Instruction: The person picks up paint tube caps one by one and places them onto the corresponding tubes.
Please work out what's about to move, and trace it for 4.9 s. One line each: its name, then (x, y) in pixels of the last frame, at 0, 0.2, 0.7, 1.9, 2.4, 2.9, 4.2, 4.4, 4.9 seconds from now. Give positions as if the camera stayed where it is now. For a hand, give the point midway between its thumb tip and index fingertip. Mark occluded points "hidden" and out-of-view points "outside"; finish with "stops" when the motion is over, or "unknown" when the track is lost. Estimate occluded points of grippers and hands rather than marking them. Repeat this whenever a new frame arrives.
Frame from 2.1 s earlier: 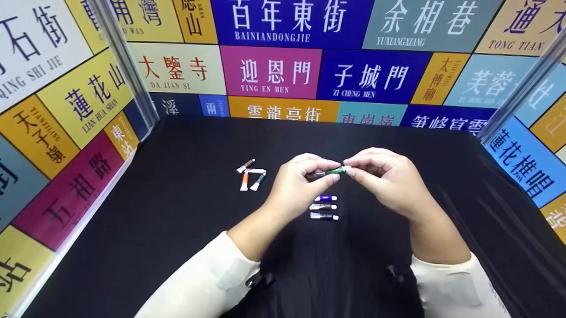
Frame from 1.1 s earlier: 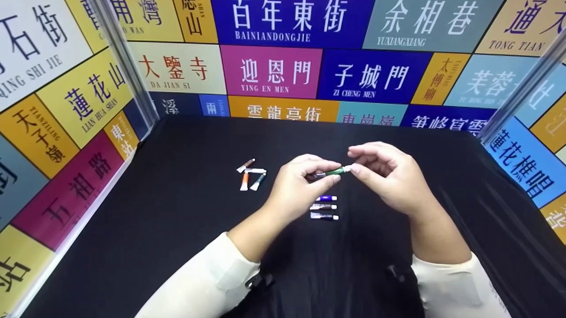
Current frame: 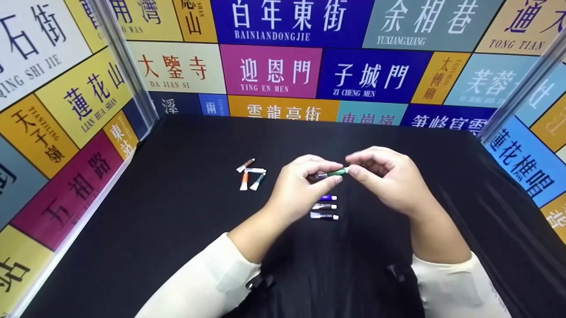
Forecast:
green paint tube: (333, 173) (333, 172) (332, 171) (332, 173) (332, 172) (331, 173) (336, 162) (334, 163) (327, 167)
small white cap: (347, 170) (349, 168) (348, 168) (348, 169) (347, 169) (345, 168) (351, 158) (348, 159) (340, 165)
left hand: (347, 169) (346, 169) (345, 169) (346, 170) (346, 169) (346, 169) (341, 160) (339, 161) (332, 166)
right hand: (354, 163) (355, 160) (353, 166) (355, 163) (353, 166) (351, 166) (370, 148) (380, 144) (398, 139)

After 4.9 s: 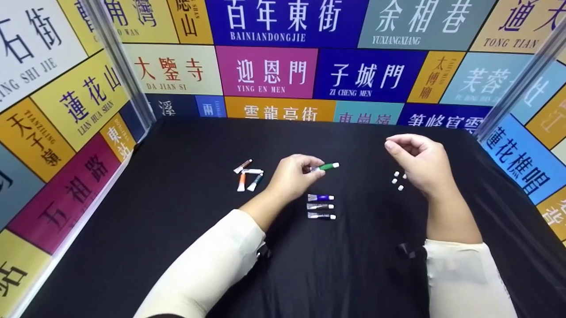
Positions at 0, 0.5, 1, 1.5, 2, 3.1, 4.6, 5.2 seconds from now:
green paint tube: (324, 167) (322, 176) (321, 183) (319, 185) stops
small white cap: (336, 165) (332, 175) (331, 183) (328, 185) stops
small white cap: (401, 187) (401, 187) (401, 187) (401, 187) (401, 187) (401, 187) (395, 175) (388, 168)
left hand: (329, 166) (326, 174) (324, 181) (323, 183) (323, 185) (322, 180) (259, 166) (251, 174)
right hand: (393, 139) (405, 141) (408, 147) (410, 157) (408, 169) (403, 184) (398, 170) (392, 164)

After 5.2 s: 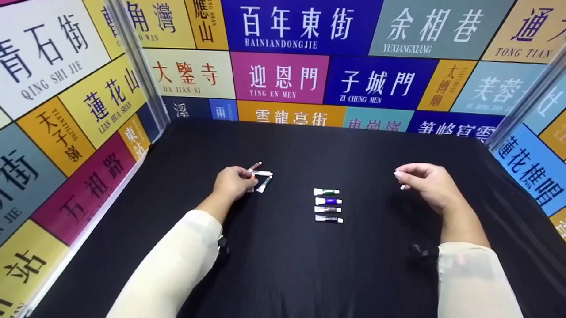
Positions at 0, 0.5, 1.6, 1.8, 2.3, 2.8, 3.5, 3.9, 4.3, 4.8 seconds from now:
orange paint tube: (252, 178) (253, 179) (255, 173) (259, 170) (265, 166) (273, 165) (282, 167) (289, 168) (298, 170) (308, 173)
small white cap: (396, 174) (393, 171) (385, 168) (385, 168) (382, 168) (380, 169) (375, 172) (372, 173) (371, 175) (368, 177)
left hand: (261, 176) (260, 179) (265, 169) (268, 167) (275, 163) (283, 163) (292, 164) (300, 166) (309, 166) (319, 169)
right hand: (400, 170) (398, 168) (390, 165) (389, 164) (387, 164) (386, 166) (382, 169) (379, 172) (377, 174) (375, 178)

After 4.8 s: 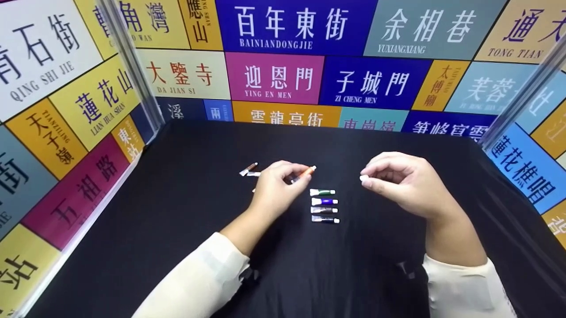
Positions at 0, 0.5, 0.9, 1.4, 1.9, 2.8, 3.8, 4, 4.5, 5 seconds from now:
orange paint tube: (304, 174) (316, 178) (319, 179) (324, 183) (329, 188) (331, 192) stops
small white cap: (363, 178) (364, 180) (364, 179) (361, 179) (357, 181) (348, 187) stops
left hand: (315, 170) (326, 173) (329, 176) (334, 178) (340, 184) (343, 188) stops
right hand: (370, 178) (371, 179) (370, 178) (369, 178) (364, 181) (354, 187) (353, 187) (355, 181) (353, 187) (351, 187)

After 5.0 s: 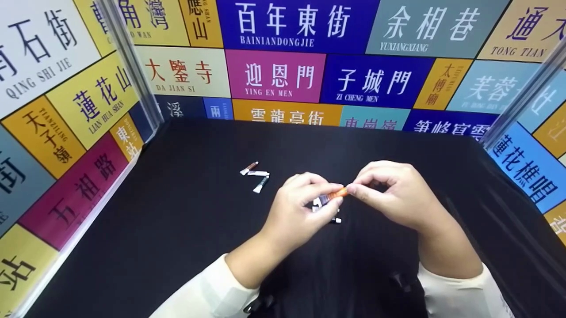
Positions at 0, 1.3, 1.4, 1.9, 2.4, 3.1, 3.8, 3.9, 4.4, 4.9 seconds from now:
orange paint tube: (334, 194) (334, 193) (334, 193) (332, 192) (332, 186) (327, 173) (324, 179) stops
small white cap: (348, 189) (348, 188) (348, 188) (346, 187) (348, 181) (339, 170) (333, 177) (332, 178) stops
left hand: (347, 190) (346, 188) (346, 188) (343, 188) (343, 182) (337, 170) (331, 177) stops
right hand: (355, 187) (352, 186) (352, 186) (350, 185) (356, 177) (392, 152) (403, 162) (405, 164) (407, 174) (404, 181)

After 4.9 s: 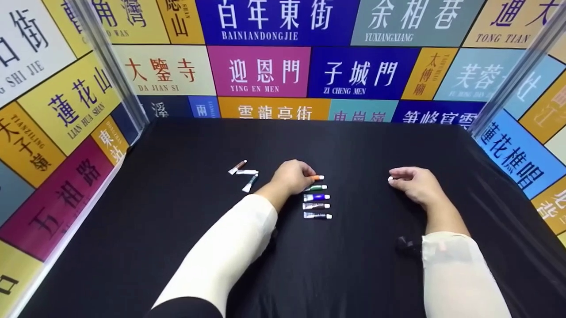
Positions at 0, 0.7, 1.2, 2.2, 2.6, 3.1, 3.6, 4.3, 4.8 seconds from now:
teal paint tube: (250, 183) (250, 183) (251, 181) (253, 178) (253, 181) (253, 176) (259, 166) (276, 160) (287, 160)
small white cap: (390, 179) (390, 179) (387, 175) (379, 166) (373, 161) (365, 160) (358, 162) (350, 164) (348, 167)
left hand: (320, 175) (316, 171) (295, 163) (262, 176) (259, 179) (260, 175) (267, 166) (284, 157) (295, 156)
right hand: (393, 174) (393, 174) (390, 169) (382, 161) (376, 156) (369, 155) (362, 157) (355, 161) (351, 164)

